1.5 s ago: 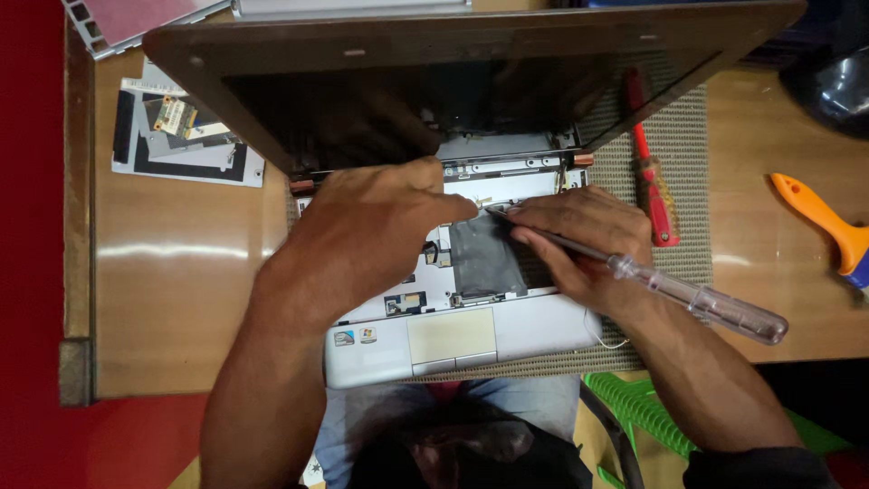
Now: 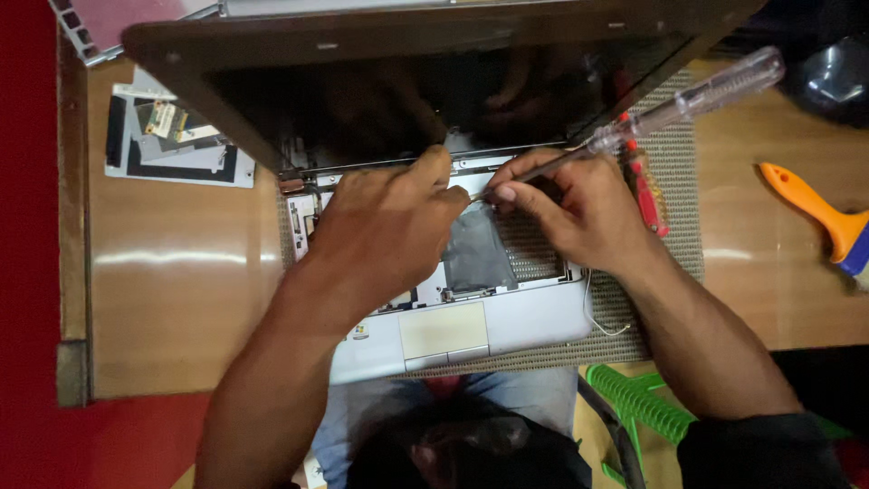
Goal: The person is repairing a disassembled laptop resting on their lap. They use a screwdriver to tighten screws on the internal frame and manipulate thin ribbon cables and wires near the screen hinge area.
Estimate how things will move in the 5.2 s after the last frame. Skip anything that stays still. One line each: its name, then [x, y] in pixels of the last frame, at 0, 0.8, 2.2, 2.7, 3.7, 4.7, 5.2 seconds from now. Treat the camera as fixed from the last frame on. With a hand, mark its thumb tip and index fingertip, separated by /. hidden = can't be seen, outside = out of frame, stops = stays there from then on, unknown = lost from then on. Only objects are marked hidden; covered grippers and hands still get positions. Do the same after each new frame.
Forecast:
clear-handled screwdriver: [627, 129] [633, 141] [642, 204] [630, 234] [609, 224] [607, 227] [614, 225]
thin black cable with small connector: [474, 198] hidden [470, 203] [470, 201] [448, 209] stops
left hand: [435, 208]/[437, 220] [456, 217]/[466, 213] [438, 220]/[447, 218] [426, 214]/[429, 215] [408, 211]/[423, 212] [409, 207]/[425, 220] [425, 209]/[422, 219]
right hand: [502, 185]/[493, 189] [492, 194]/[489, 195] [498, 213]/[493, 202] [489, 215]/[490, 209] [475, 215]/[470, 206] stops

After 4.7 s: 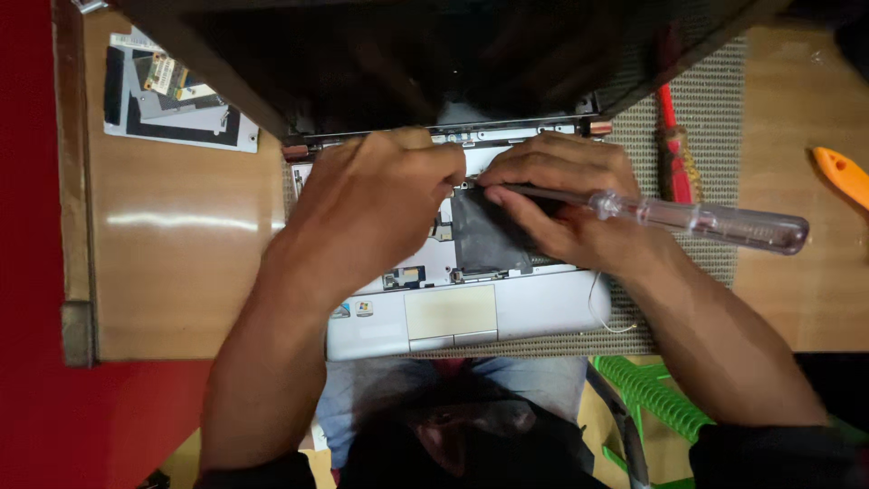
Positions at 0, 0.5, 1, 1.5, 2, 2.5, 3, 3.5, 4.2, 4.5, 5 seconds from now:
clear-handled screwdriver: [638, 211] [630, 207] [795, 165] [726, 111] [710, 129] stops
thin black cable with small connector: [462, 183] [458, 187] [449, 192] [444, 189] [447, 188] [454, 183] [461, 177] [459, 177] [476, 182] [467, 181] [452, 180]
left hand: [418, 180]/[435, 195] [435, 182]/[431, 194] [420, 185]/[432, 196] [409, 188]/[426, 195] [408, 173]/[417, 192] [411, 168]/[420, 185] [448, 160]/[435, 171] [447, 163]/[446, 159] [452, 151]/[471, 154] [453, 158]/[478, 159] [439, 159]/[424, 176]
right hand: [486, 190]/[481, 182] [490, 194]/[484, 180] [767, 162]/[721, 180] [714, 139]/[755, 185] [720, 161]/[731, 193] [740, 125]/[750, 125] [475, 181]/[467, 176] [469, 180]/[473, 189] [498, 179]/[491, 185] [481, 185]/[472, 184] [464, 179]/[455, 166]

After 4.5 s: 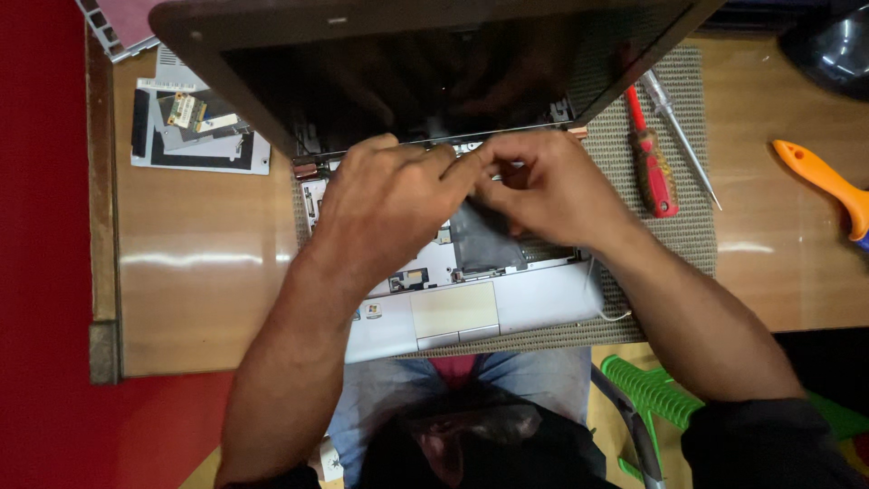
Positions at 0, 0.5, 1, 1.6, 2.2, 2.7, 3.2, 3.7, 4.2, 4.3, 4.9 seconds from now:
thin black cable with small connector: [461, 186] [447, 185] [441, 184] [444, 183] [447, 193] stops
left hand: [447, 164]/[470, 165] [434, 167]/[422, 184] [411, 183]/[411, 185] [414, 188]/[421, 181] [398, 210]/[426, 192] [410, 204]/[423, 195] [412, 207]/[425, 196] [405, 217]/[450, 178] [411, 212]/[431, 193] [416, 213]/[431, 193] [404, 224]/[434, 200]
right hand: [474, 190]/[466, 188] [458, 184]/[450, 173] [464, 183]/[454, 182] [461, 180]/[457, 177] [463, 183]/[456, 179] [458, 184]/[453, 181] [460, 185]/[460, 183] [469, 189]/[452, 180] [454, 189]/[453, 181] [455, 188]/[452, 178] [458, 188]/[457, 186]

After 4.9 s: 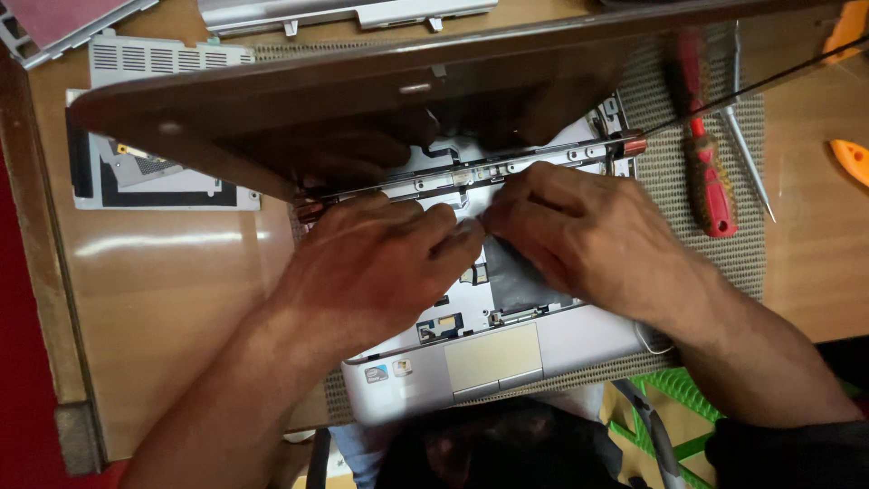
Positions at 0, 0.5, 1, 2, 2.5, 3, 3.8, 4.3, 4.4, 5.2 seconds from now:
left hand: [425, 259]/[460, 231] [430, 234]/[453, 226] [438, 243]/[454, 232] [469, 244]/[482, 219] [461, 243]/[476, 225] [455, 253]/[460, 219] [466, 244]/[480, 227] [469, 254]/[481, 223] [472, 255]/[481, 219] [470, 265]/[474, 222]
right hand: [494, 223]/[493, 220] [501, 226]/[486, 221] [498, 232]/[481, 222] [515, 222]/[513, 211] [514, 217]/[509, 206] [506, 226]/[506, 214] [508, 221]/[507, 216] [508, 229]/[503, 214] [508, 226]/[506, 217] [624, 220]/[590, 231]

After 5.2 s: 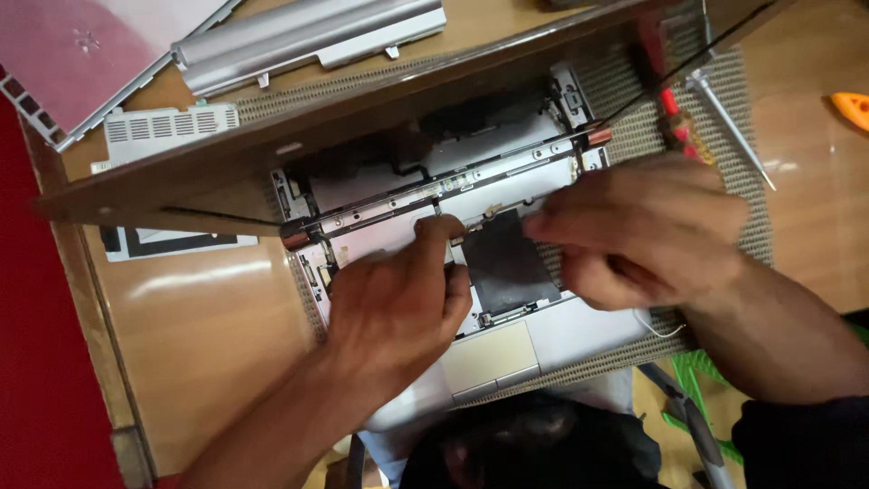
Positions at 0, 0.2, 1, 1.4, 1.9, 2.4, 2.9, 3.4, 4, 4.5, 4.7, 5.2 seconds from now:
clear-handled screwdriver: [721, 111] [721, 111] [721, 111] [721, 111] [721, 111] [721, 111] [721, 111] [721, 111] [721, 111] [721, 111] [721, 111] [740, 114]
thin black and white wires: [638, 318] [638, 318] [638, 318] [638, 318] [638, 318] [638, 318] [638, 318] [640, 224] [613, 192] [591, 182] [584, 180] [597, 214]
thin black cable with small connector: [458, 239] [472, 230] [469, 231] [465, 232] [473, 225] [480, 220] [482, 215] [489, 215] hidden hidden hidden hidden
left hand: [453, 273]/[451, 232] [454, 264]/[461, 236] [461, 257]/[460, 235] [427, 243]/[441, 246] [447, 256]/[460, 241] [450, 252]/[458, 233] [470, 252]/[467, 216] [484, 257]/[485, 232] [570, 221]/[559, 193] [562, 225]/[558, 198] [551, 224]/[561, 196] [551, 234]/[558, 191]
right hand: [569, 217]/[539, 232] [554, 226]/[521, 228] [505, 237]/[480, 220] [499, 235]/[482, 223] [530, 202]/[502, 202] [533, 223]/[500, 212] [731, 221]/[706, 184] [629, 247]/[627, 217] [649, 241]/[602, 199] [626, 218]/[582, 185] [626, 203]/[586, 184] [760, 158]/[759, 122]

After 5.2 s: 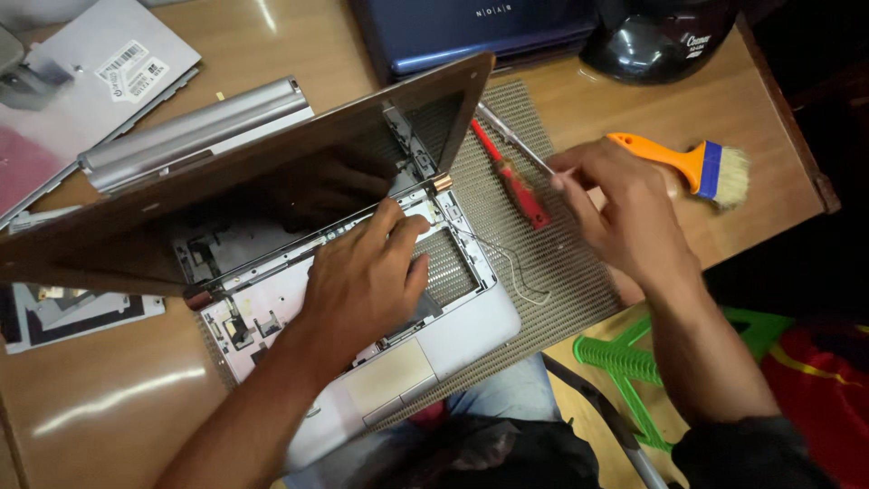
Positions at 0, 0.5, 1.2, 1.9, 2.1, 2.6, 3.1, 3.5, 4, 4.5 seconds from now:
clear-handled screwdriver: [532, 155] [536, 151] [569, 261] [555, 230] [553, 221] [594, 208] [563, 152] [554, 160] stops
thin black and white wires: [500, 250] [500, 250] [500, 250] [500, 250] [500, 250] [500, 250] [500, 250] [500, 250] [474, 235] [486, 229]
left hand: [427, 259]/[424, 225] [422, 260]/[423, 229] [416, 256]/[420, 232] stops
right hand: [551, 182]/[545, 158] [556, 175]/[560, 172] [466, 248]/[458, 230] [459, 225]/[453, 218] [460, 225]/[453, 221] [508, 209]/[495, 205] [557, 187]/[578, 209] [502, 231]/[519, 222] [475, 247]/[472, 222] [496, 224]/[488, 209]

